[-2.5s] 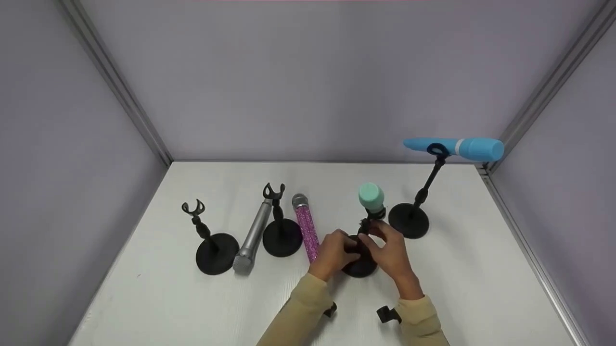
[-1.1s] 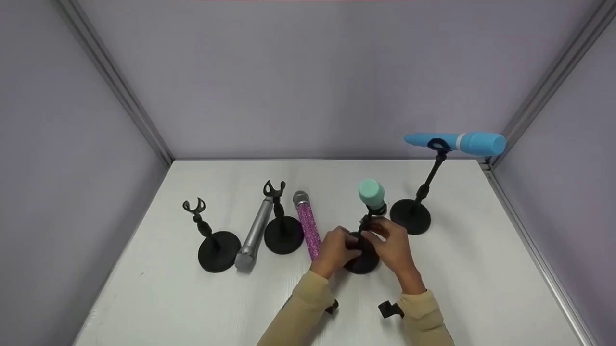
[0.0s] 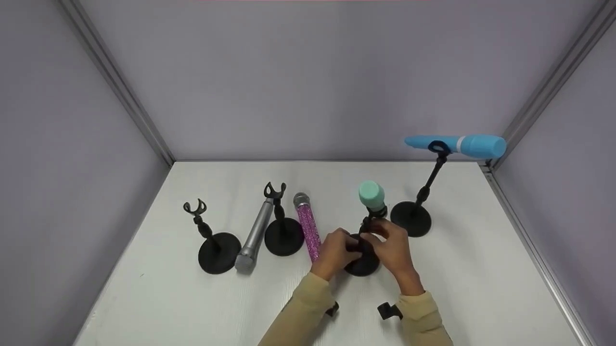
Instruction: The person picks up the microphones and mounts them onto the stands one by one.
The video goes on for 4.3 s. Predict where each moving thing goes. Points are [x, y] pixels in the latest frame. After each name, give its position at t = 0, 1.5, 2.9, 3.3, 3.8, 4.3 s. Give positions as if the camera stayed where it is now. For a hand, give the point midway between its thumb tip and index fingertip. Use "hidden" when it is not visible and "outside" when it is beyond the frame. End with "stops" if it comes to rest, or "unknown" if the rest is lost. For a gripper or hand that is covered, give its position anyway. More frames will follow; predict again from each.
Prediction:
black stand with mint green microphone: [366, 227] [366, 226] [365, 229] [365, 229] [365, 228] [365, 214]
left hand: [358, 250] [358, 250] [348, 250] [346, 251] [347, 248] [348, 236]
right hand: [362, 230] [362, 230] [368, 263] [366, 261] [367, 257] [367, 244]

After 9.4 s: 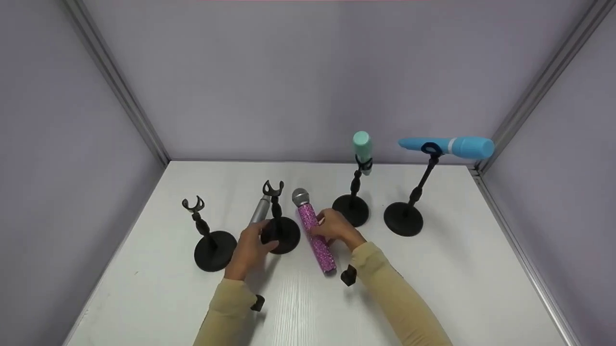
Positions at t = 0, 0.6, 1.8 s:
pink glitter microphone: [314, 232] [322, 224] [337, 201]
black microphone stand with empty clip: [278, 221] [278, 221] [295, 230]
left hand: [274, 233] [275, 228] [294, 240]
right hand: [312, 229] [318, 219] [333, 199]

